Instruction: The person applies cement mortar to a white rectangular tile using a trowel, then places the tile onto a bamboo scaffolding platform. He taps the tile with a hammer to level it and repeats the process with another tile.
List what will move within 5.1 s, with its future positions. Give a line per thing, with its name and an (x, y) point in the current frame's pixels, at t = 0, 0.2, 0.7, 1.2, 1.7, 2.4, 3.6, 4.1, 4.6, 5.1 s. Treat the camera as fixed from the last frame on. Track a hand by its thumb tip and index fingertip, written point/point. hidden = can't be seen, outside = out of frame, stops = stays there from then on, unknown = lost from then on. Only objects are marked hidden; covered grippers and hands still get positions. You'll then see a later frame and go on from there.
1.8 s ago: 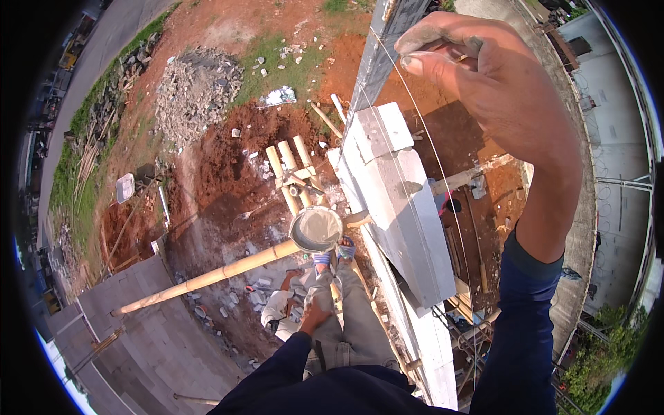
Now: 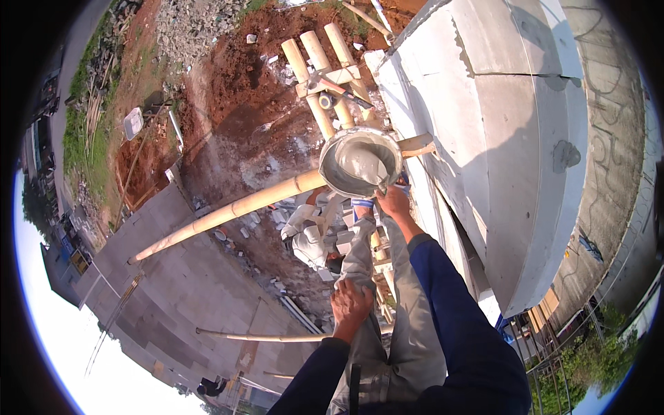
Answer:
green-handled trowel: (370, 173) (382, 171) (369, 185) (563, 101) (574, 54) (543, 226) (549, 226) (387, 169) (380, 173) (426, 221)
left hand: (365, 289)/(351, 284) (365, 284)/(353, 279) (364, 277)/(350, 273) (363, 270)/(349, 267) (362, 270)/(348, 267) (359, 271)/(345, 268) (363, 271)/(348, 267) (365, 281)/(351, 277) (366, 280)/(352, 277) (361, 272)/(347, 268)
right hand: (373, 189)/(384, 192) (385, 193)/(395, 190) (381, 216)/(391, 212) (539, 160)/(528, 162) (554, 98)/(546, 100) (514, 272)/(528, 260) (521, 261)/(531, 251) (390, 188)/(397, 183) (382, 194)/(392, 192) (425, 262)/(427, 259)

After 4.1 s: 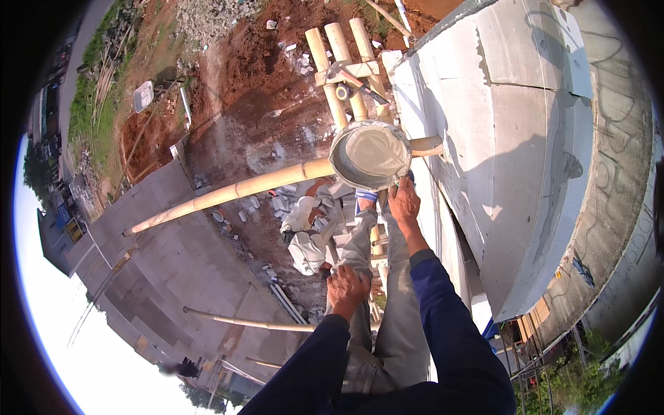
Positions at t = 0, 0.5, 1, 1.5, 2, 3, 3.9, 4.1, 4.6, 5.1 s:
green-handled trowel: (392, 168) (385, 171) (427, 219) (518, 289) (549, 200) (537, 228) (409, 165) (394, 156) (382, 170) (491, 161)
left hand: (362, 275)/(348, 270) (363, 274)/(350, 270) (359, 266)/(344, 261) (357, 260)/(343, 257) (358, 263)/(343, 260) (358, 263)/(343, 260) (357, 269)/(343, 265) (359, 272)/(346, 269) (360, 270)/(348, 266) (360, 265)/(347, 262)
right hand: (393, 187)/(401, 182) (385, 192)/(395, 191) (423, 258)/(425, 256) (494, 316)/(503, 309) (522, 242)/(529, 237) (510, 266)/(522, 259) (411, 202)/(421, 193) (388, 176)/(395, 175) (384, 191)/(395, 193) (474, 220)/(473, 212)

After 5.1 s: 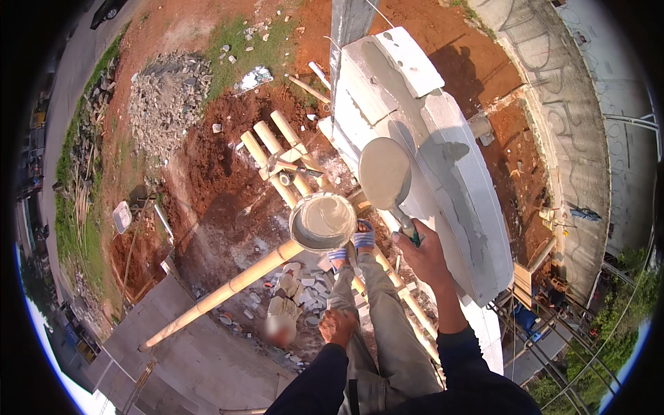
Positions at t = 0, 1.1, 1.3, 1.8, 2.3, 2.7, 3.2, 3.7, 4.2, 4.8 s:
green-handled trowel: (389, 187) (462, 143) (472, 171) (486, 229) (417, 227) (335, 221) (339, 239) (465, 233) (498, 241) (483, 216)
right hand: (394, 237)/(396, 231) (455, 192)/(466, 181) (464, 214)/(476, 202) (476, 264)/(487, 254) (405, 263)/(407, 260) (337, 237)/(343, 233) (352, 261)/(359, 252) (460, 276)/(462, 270) (484, 276)/(491, 271) (471, 258)/(479, 252)

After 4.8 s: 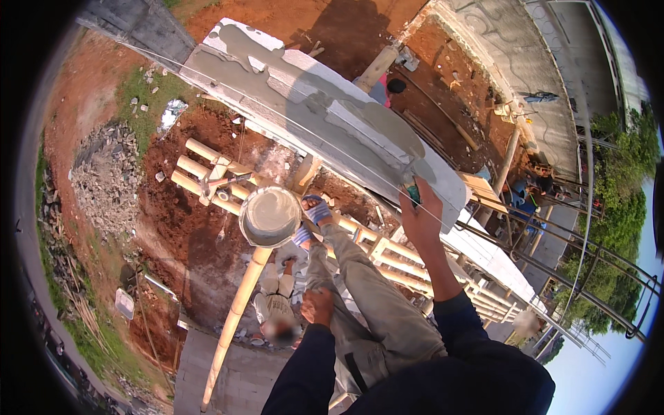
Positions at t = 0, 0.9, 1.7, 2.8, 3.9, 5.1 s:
green-handled trowel: (399, 145) (226, 94) (369, 177) (220, 86) (278, 220) (256, 126)
left hand: (322, 289)/(314, 295) (324, 289)/(317, 295) (323, 289)/(316, 295) (329, 288)/(320, 293) (342, 287)/(331, 292) (336, 292)/(326, 297)
right hand: (405, 192)/(413, 182) (220, 104)/(219, 114) (372, 194)/(370, 201) (218, 103)/(216, 112) (307, 234)/(310, 226) (271, 149)/(280, 143)

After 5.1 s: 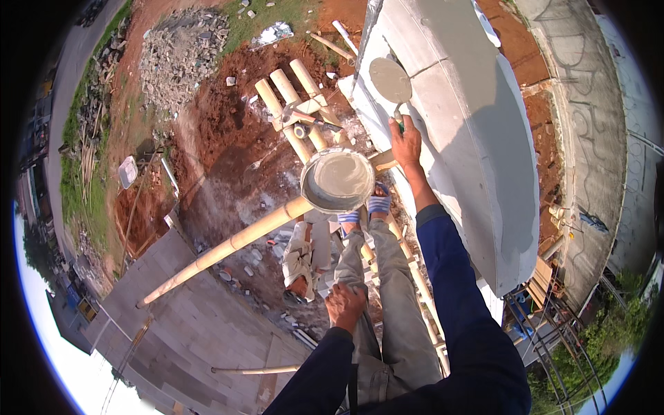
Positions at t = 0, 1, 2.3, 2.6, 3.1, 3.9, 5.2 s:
green-handled trowel: (392, 89) (353, 193) stops
long white rectangular block: hidden (309, 267) (304, 287) (299, 317) outside hidden hidden
left hand: (357, 289)/(344, 287) (327, 281)/(319, 283) (318, 308)/(295, 310) (316, 358)/(283, 357) outside unknown
right hand: (389, 120)/(398, 120) (375, 207)/(376, 186) (376, 248)/(375, 232) (365, 281)/(352, 257) (327, 393)/(258, 391) unknown

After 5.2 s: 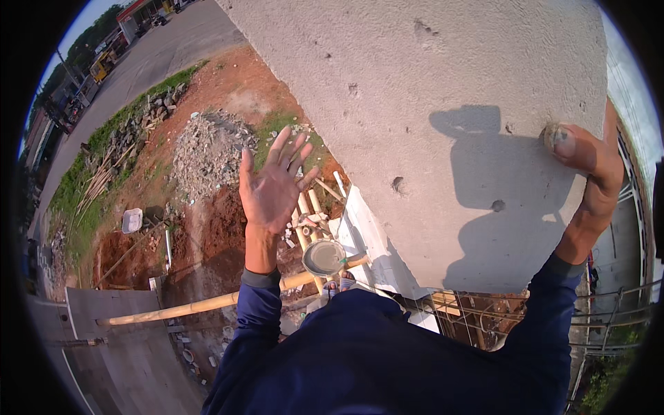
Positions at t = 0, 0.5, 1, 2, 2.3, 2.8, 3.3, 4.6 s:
long white rectangular block: (456, 135) (501, 130) (451, 186) (403, 208) (400, 208) (399, 207) (394, 207) (394, 212)
left hand: (247, 157)/(291, 138) (269, 251)/(280, 255) (267, 313)/(270, 318) (283, 341)/(284, 345) (284, 341)/(286, 345) (289, 341)/(290, 343) (289, 343)/(288, 339) (291, 336)/(291, 339)
right hand: (550, 161)/(543, 91) (522, 111)/(535, 89) (450, 177)/(466, 160) (397, 205)/(414, 189) (393, 205)/(412, 188) (392, 204)/(411, 187) (388, 203)/(407, 188) (387, 201)/(406, 188)

